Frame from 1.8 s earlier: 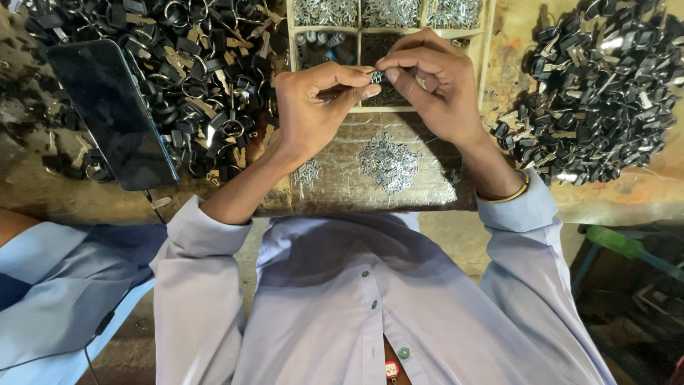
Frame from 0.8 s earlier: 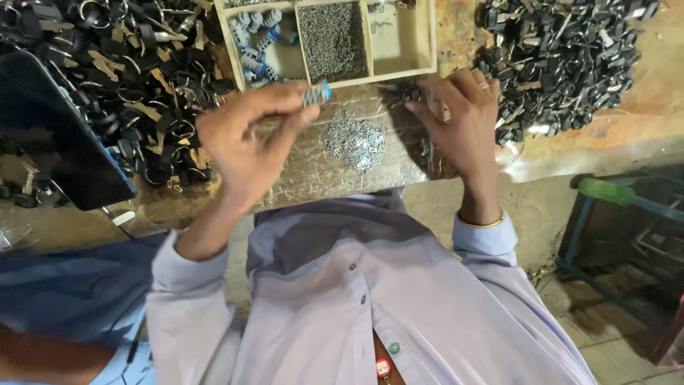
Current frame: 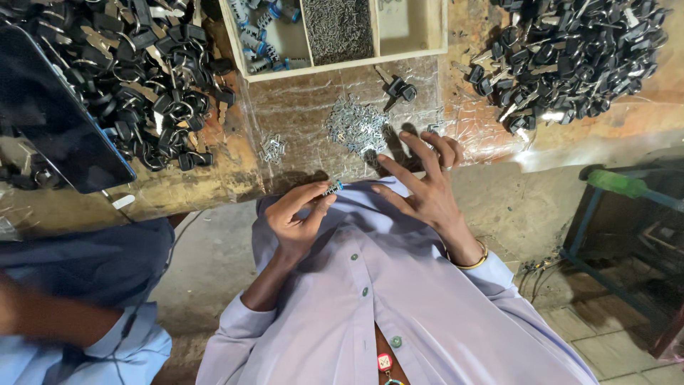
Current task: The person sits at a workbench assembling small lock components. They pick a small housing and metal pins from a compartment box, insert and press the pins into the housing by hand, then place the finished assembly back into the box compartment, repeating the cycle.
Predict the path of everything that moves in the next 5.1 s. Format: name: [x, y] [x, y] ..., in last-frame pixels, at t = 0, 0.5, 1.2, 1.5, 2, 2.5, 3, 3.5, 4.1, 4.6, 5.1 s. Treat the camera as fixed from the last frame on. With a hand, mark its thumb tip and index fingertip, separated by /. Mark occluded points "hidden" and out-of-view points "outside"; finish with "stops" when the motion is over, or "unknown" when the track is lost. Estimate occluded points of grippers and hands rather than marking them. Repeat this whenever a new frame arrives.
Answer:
blue-capped lock cylinder: [332, 188] [339, 180] [345, 177] [332, 177] [340, 178] [344, 178] [330, 178] [329, 179] [337, 177] [343, 177] [346, 177]
left hand: [329, 196]/[321, 184] [336, 189]/[328, 179] [338, 189]/[334, 177] [322, 188]/[321, 177] [331, 188]/[329, 176] [339, 189]/[334, 177] [324, 190]/[321, 179] [324, 189]/[319, 179] [332, 188]/[327, 178] [335, 190]/[331, 179] [335, 188]/[333, 177]
right hand: [375, 189]/[382, 161] [370, 185]/[370, 178] [355, 185]/[356, 174] [351, 185]/[352, 166] [367, 183]/[366, 178] [353, 185]/[363, 174] [357, 172]/[360, 155] [353, 188]/[366, 156] [366, 177]/[362, 173] [350, 186]/[355, 177] [353, 187]/[360, 178]

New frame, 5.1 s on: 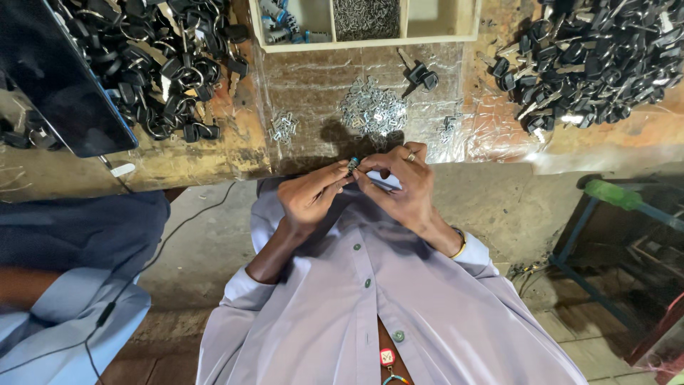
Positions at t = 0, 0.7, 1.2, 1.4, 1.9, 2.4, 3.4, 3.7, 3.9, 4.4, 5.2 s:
blue-capped lock cylinder: [353, 165] [336, 166] [334, 164] [335, 163] [339, 162] [346, 162] [351, 168] [350, 163] [350, 164] [355, 165] [346, 160]
left hand: [341, 175]/[340, 163] [330, 175]/[326, 163] [331, 176]/[323, 159] [332, 174]/[325, 159] [335, 173]/[328, 158] [341, 174]/[335, 160] [343, 180]/[339, 167] [342, 177]/[339, 161] [344, 176]/[341, 162] [347, 181]/[345, 167] [341, 173]/[336, 158]
right hand: [359, 175]/[368, 167] [413, 152]/[446, 120] [397, 174]/[421, 143] [400, 173]/[431, 141] [392, 180]/[397, 173] [357, 169]/[378, 152] [403, 173]/[418, 152] [383, 184]/[384, 177] [367, 177]/[358, 163] [371, 177]/[368, 168] [415, 169]/[427, 153]

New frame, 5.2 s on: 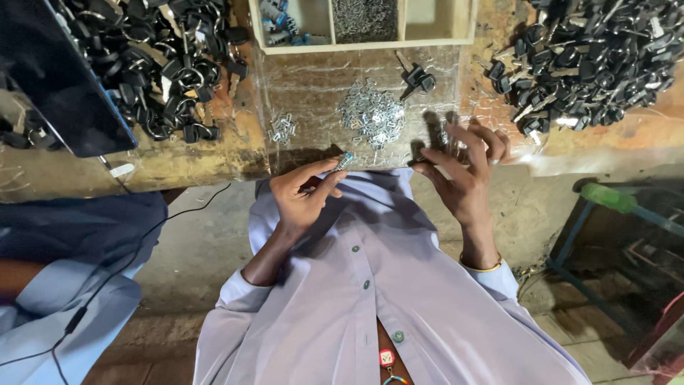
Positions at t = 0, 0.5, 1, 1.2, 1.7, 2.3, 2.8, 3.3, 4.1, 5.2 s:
blue-capped lock cylinder: [344, 161] [344, 161] [342, 160] [342, 160] [344, 160] [348, 160] [357, 171] [348, 175] [341, 163] [348, 175]
black-headed keys on a ring: [417, 78] [417, 78] [417, 78] [417, 78] [417, 78] [417, 78] [417, 78] [434, 79] outside hidden
left hand: [339, 175]/[334, 159] [340, 173]/[334, 159] [336, 174]/[331, 160] [336, 174]/[330, 160] [340, 173]/[336, 158] [343, 175]/[337, 160] [350, 185]/[347, 175] [346, 176]/[343, 163] [336, 164]/[336, 154] [350, 174]/[340, 161]
right hand: [413, 171]/[424, 155] [410, 168]/[420, 162] [414, 167]/[418, 163] [412, 173]/[417, 169] [365, 170]/[366, 165] [358, 172]/[365, 164] [358, 186]/[363, 162] [437, 107]/[448, 99] [442, 379]/[424, 373] [380, 173]/[366, 166]

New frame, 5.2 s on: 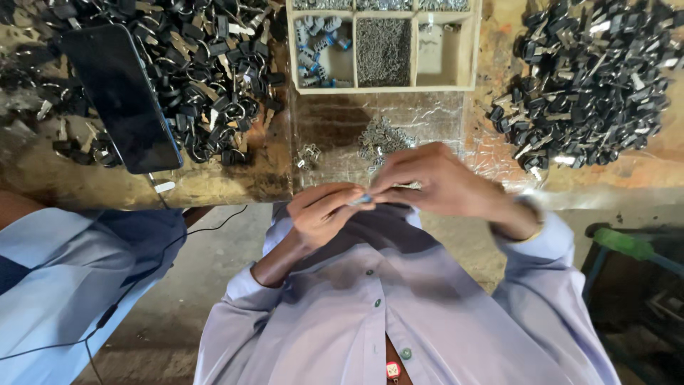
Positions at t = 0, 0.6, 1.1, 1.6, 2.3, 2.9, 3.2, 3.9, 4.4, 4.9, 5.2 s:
blue-capped lock cylinder: hidden hidden hidden [340, 51] [359, 55] [367, 54] [366, 56] [364, 62] [372, 61] [365, 69] [365, 70]
black-headed keys on a ring: hidden hidden [507, 114] [463, 102] hidden hidden hidden [450, 97] [450, 97] hidden hidden
left hand: [364, 199]/[356, 186] [319, 120]/[314, 101] [313, 76]/[310, 63] [348, 63]/[336, 54] [354, 68]/[356, 45] [359, 64]/[359, 43] [362, 70]/[359, 44] [363, 73]/[360, 54] [366, 73]/[366, 54] [367, 75]/[364, 64] [367, 74]/[366, 60]
right hand: [391, 198]/[378, 191] [476, 57]/[489, 57] [515, 132]/[518, 122] [478, 112]/[481, 102] [409, 70]/[410, 56] [390, 60]/[399, 55] [387, 49]/[381, 45] [374, 59]/[368, 50] [408, 34]/[409, 10] [376, 65]/[370, 62] [379, 66]/[372, 55]

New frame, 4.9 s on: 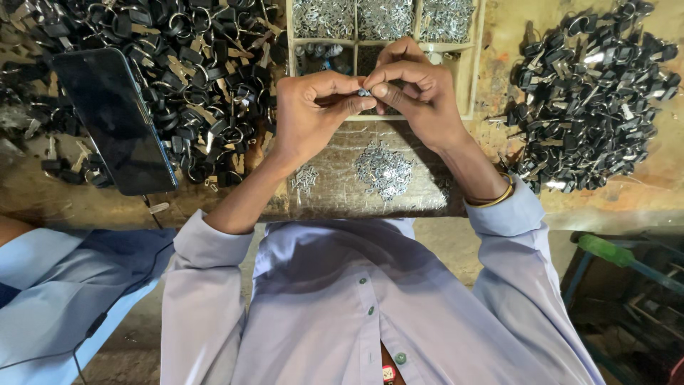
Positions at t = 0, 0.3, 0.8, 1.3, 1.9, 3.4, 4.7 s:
left hand: [366, 97]/[364, 87] [366, 97]/[365, 83] [364, 92]/[366, 70] [361, 92]/[359, 73] [363, 95]/[363, 79] [362, 99]/[364, 91] [361, 94]/[357, 84]
right hand: [376, 89]/[370, 85] [379, 90]/[373, 80] [389, 83]/[396, 75] [395, 73]/[398, 63] [381, 84]/[380, 74] [382, 96]/[381, 87] [426, 205]/[391, 193]

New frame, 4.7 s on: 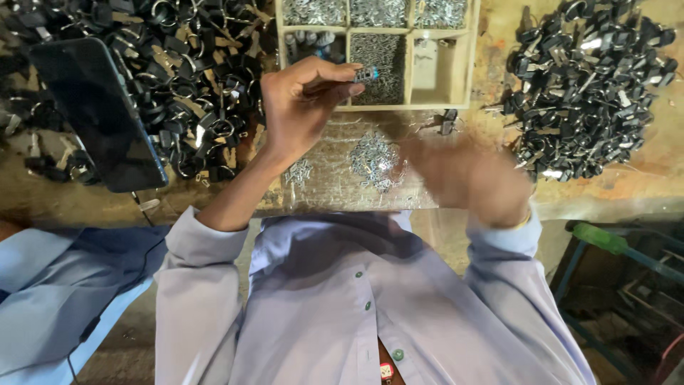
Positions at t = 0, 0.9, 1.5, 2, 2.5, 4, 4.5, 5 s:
blue-capped lock cylinder: [367, 75] [315, 160] [335, 208] [337, 205] [343, 201] [324, 198] [329, 197] [295, 199]
left hand: [355, 84]/[350, 74] [310, 166]/[298, 162] [334, 217]/[327, 203] [333, 213]/[327, 200] [337, 211]/[333, 200] [321, 207]/[314, 196] [326, 206]/[322, 195] [294, 207]/[287, 201]
right hand: [422, 196]/[387, 185] [370, 221]/[383, 200] [385, 214]/[390, 205] [379, 219]/[379, 210] [356, 206]/[361, 196] [348, 219]/[349, 217] [341, 203]/[342, 198] [327, 202]/[320, 184]

